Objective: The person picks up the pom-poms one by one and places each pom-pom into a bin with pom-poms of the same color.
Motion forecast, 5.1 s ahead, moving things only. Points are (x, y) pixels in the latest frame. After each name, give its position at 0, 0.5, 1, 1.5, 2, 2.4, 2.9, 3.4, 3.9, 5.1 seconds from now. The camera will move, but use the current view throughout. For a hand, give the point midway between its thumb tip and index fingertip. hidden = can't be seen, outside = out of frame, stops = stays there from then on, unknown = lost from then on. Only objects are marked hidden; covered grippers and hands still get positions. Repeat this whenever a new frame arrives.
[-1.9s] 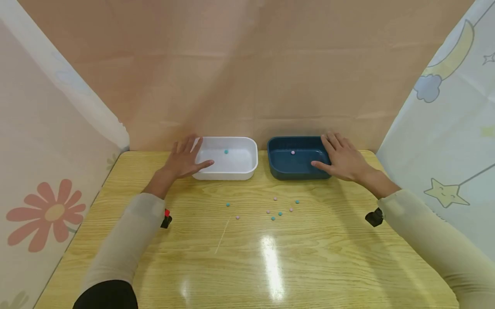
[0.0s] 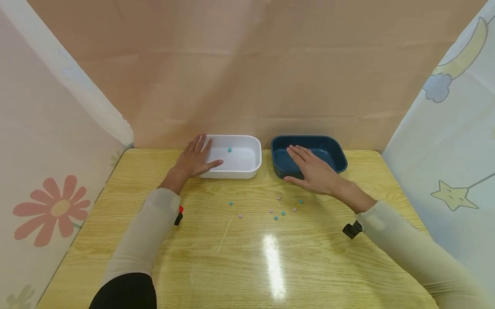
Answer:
right hand: (292, 165) (284, 169) (275, 176) (266, 184) (257, 190) (251, 193) (245, 197) (238, 201) (235, 203) (233, 206)

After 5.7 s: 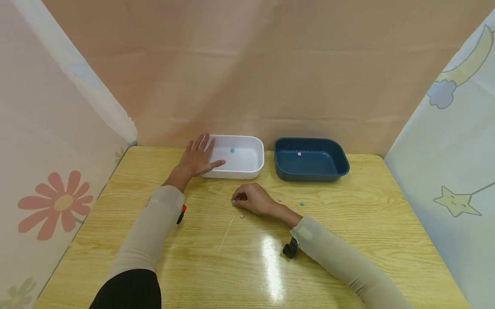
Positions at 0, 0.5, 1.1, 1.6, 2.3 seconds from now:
small blue pom-pom: (233, 203) (234, 199) (239, 190) (244, 177) (249, 164)
right hand: (235, 205) (237, 202) (241, 192) (246, 178) (250, 164)

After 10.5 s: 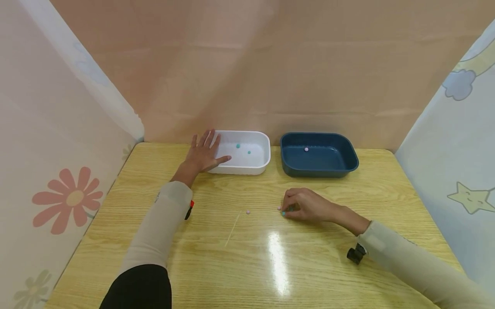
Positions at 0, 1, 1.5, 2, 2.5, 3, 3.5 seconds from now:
small blue pom-pom: (283, 214) (281, 197) (277, 185) (271, 173) (267, 162) (264, 152) (260, 147)
right hand: (287, 217) (286, 199) (282, 188) (276, 175) (270, 164) (267, 154) (263, 147)

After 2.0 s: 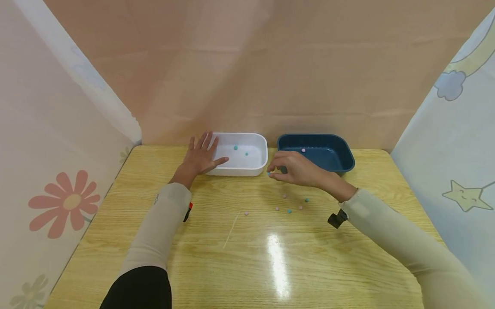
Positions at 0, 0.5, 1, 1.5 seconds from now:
small blue pom-pom: (268, 174) (264, 163) (261, 153) (258, 148)
right hand: (273, 176) (267, 165) (264, 155) (260, 149)

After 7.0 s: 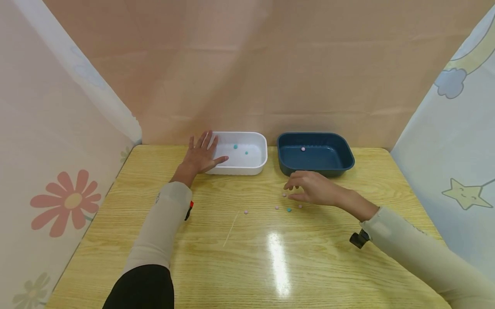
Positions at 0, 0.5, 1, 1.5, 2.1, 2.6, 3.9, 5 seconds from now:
small blue pom-pom: (289, 210) (289, 210) (289, 210) (289, 209) (289, 210) (289, 202) (273, 169) (262, 150)
right hand: (291, 196) (293, 206) (294, 211) (293, 213) (294, 213) (293, 205) (278, 172) (266, 152)

